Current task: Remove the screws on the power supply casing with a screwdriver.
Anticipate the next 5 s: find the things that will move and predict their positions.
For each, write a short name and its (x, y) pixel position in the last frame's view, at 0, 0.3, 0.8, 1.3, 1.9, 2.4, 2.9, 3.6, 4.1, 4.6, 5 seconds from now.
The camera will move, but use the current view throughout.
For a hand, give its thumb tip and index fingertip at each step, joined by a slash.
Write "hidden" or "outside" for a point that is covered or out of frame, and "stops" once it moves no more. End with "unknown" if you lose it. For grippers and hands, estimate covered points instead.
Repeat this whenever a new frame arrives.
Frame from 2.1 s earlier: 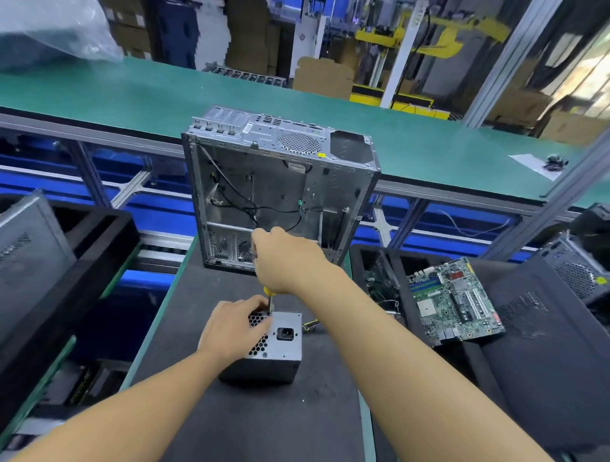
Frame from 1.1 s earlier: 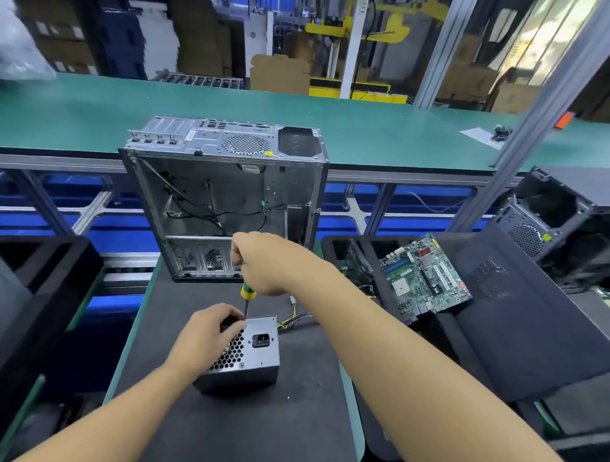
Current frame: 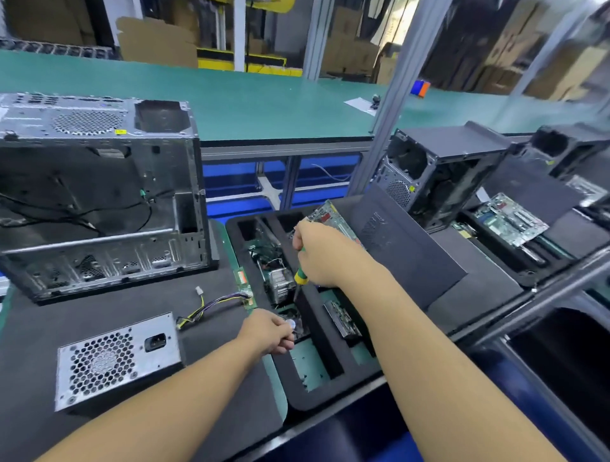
green and yellow screwdriver: (300, 278) (321, 281) (244, 281) (95, 315) (116, 316) (115, 320) (117, 326) (101, 331) (99, 332) (110, 324) (114, 323)
grey metal power supply unit: (120, 365) (120, 365) (120, 365) (101, 362) (95, 349) (97, 348) (108, 350) (102, 348) stops
left hand: (289, 329)/(289, 336) (300, 326)/(302, 330) (224, 325)/(225, 294) (108, 392)/(112, 321) (135, 355)/(132, 350) (137, 349)/(134, 350) (156, 352)/(116, 313) (150, 351)/(110, 326) (148, 349)/(112, 333) (147, 346)/(111, 310) (148, 348)/(111, 317)
right hand: (310, 250)/(301, 245) (331, 254)/(322, 250) (233, 244)/(239, 242) (67, 270)/(85, 270) (92, 275)/(106, 275) (88, 281)/(105, 278) (98, 304)/(111, 296) (102, 310)/(90, 307) (88, 316)/(87, 317) (101, 308)/(107, 298) (71, 291)/(119, 272)

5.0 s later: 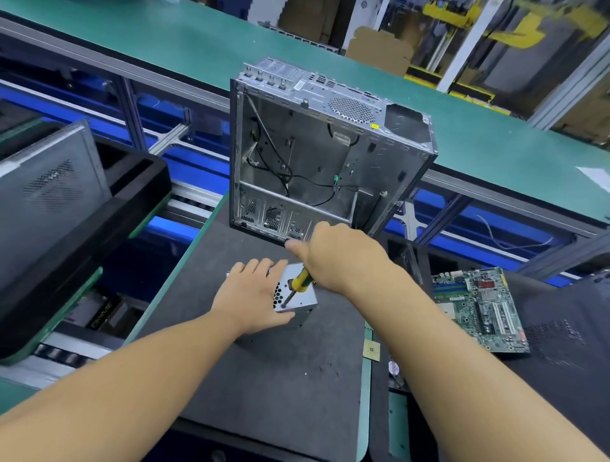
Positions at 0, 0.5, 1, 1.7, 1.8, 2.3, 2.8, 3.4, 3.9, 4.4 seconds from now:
left hand: (292, 311)/(277, 268) (292, 312)/(277, 271) (292, 312)/(277, 276) (293, 311)/(277, 268) (292, 310)/(278, 265) (292, 313)/(271, 281) (293, 314)/(274, 277) (294, 312)/(275, 281) (292, 310)/(275, 280) (292, 309)/(279, 267)
right hand: (291, 241)/(320, 244) (286, 253)/(316, 251) (282, 260)/(293, 258) (299, 256)/(305, 252) (305, 259)/(295, 252) (299, 268)/(279, 259) (301, 267)/(290, 250) (287, 238)/(303, 243) (289, 226)/(300, 236) (298, 232)/(308, 231)

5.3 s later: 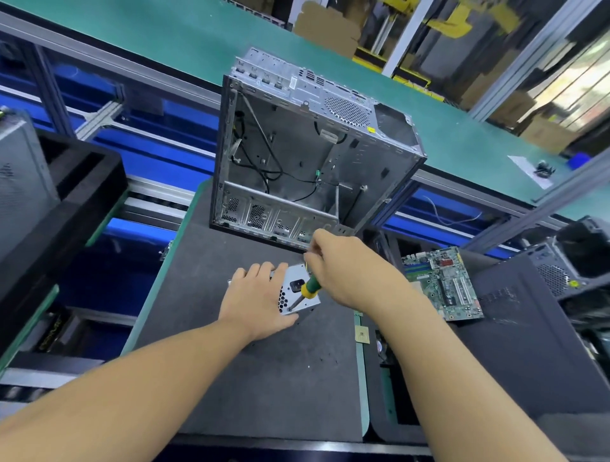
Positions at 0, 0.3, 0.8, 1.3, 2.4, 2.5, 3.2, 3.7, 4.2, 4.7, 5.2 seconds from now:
green and yellow screwdriver: (309, 290) (306, 291) (308, 289) (311, 294) (312, 294) (311, 296) (312, 290) (311, 292) (310, 292) (327, 295) (390, 306)
left hand: (298, 313)/(281, 265) (298, 315)/(296, 281) (300, 318)/(290, 302) (297, 319)/(287, 304) (295, 315)/(287, 308) (293, 317)/(286, 309) (294, 312)/(285, 310) (294, 315)/(285, 309) (293, 314)/(285, 309) (296, 307)/(287, 306) (342, 290)/(347, 289)
right hand: (311, 255)/(317, 259) (305, 270)/(316, 263) (304, 248)/(322, 255) (320, 252)/(322, 259) (326, 274)/(318, 266) (309, 266)/(322, 264) (321, 265)/(315, 259) (324, 271)/(304, 260) (315, 268)/(305, 260) (337, 271)/(332, 273) (405, 284)/(403, 286)

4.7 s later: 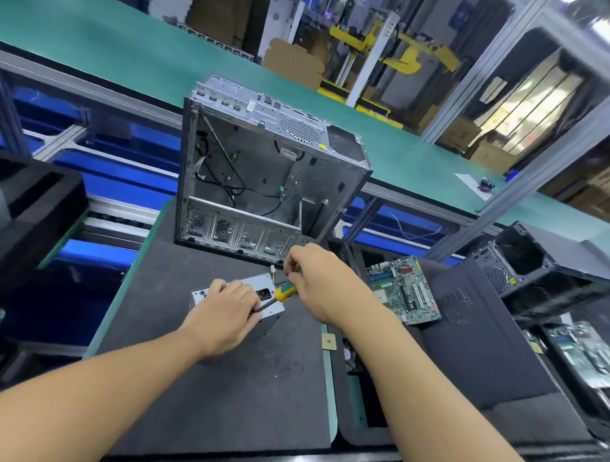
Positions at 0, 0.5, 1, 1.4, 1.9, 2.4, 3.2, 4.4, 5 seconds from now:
green and yellow screwdriver: (283, 293) (343, 302) (435, 362) (418, 335) (314, 285) (270, 285) (226, 300) (220, 300) (233, 300)
grey metal power supply unit: (239, 302) (232, 307) (232, 307) (232, 307) (231, 306) (198, 313) (188, 306) stops
left hand: (259, 313)/(250, 312) (302, 294)/(307, 292) (383, 354)/(383, 364) (373, 327)/(368, 332) (259, 315)/(271, 287) (232, 279)/(228, 252) (219, 340)/(216, 323) (225, 335)/(227, 322) (225, 334)/(227, 322)
right hand: (292, 271)/(288, 273) (356, 281)/(355, 283) (446, 335)/(444, 339) (425, 308)/(424, 311) (318, 256)/(320, 258) (275, 253)/(276, 257) (230, 268)/(234, 270) (225, 266)/(230, 267) (243, 267)/(249, 269)

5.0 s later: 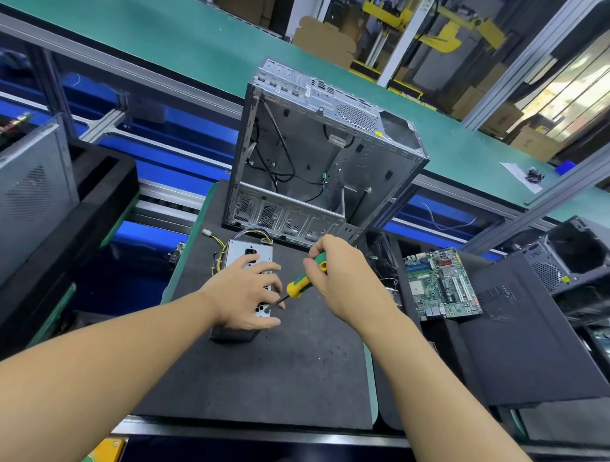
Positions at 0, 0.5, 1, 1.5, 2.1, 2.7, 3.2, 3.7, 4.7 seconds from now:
green and yellow screwdriver: (297, 287) (285, 289) (283, 287) (289, 290) (281, 290) (280, 283) (283, 284) (282, 286) (288, 284)
left hand: (280, 318)/(278, 306) (278, 321)/(263, 309) (279, 321)/(265, 303) (281, 322)/(272, 296) (280, 318)/(265, 300) (284, 318)/(260, 307) (282, 317)/(269, 297) (277, 323)/(262, 305) (279, 321)/(271, 302)
right hand: (308, 255)/(312, 258) (277, 247)/(304, 252) (270, 258)/(287, 254) (286, 252)/(294, 255) (276, 250)/(278, 248) (280, 262)/(276, 250) (285, 255)/(288, 247) (280, 262)/(284, 253) (288, 251)/(293, 251)

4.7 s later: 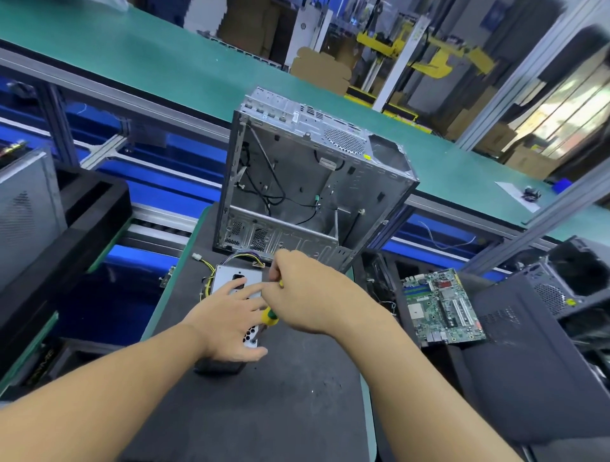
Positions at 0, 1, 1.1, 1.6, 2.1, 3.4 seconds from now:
left hand: (266, 354)/(258, 332) (266, 350)/(257, 330) (266, 349)/(259, 328) (272, 346)/(259, 313) (264, 349)/(254, 335) (276, 342)/(256, 322)
right hand: (270, 281)/(276, 280) (267, 278)/(277, 281) (269, 270)/(282, 275) (272, 273)/(277, 273) (273, 274)/(279, 274) (252, 263)/(267, 273)

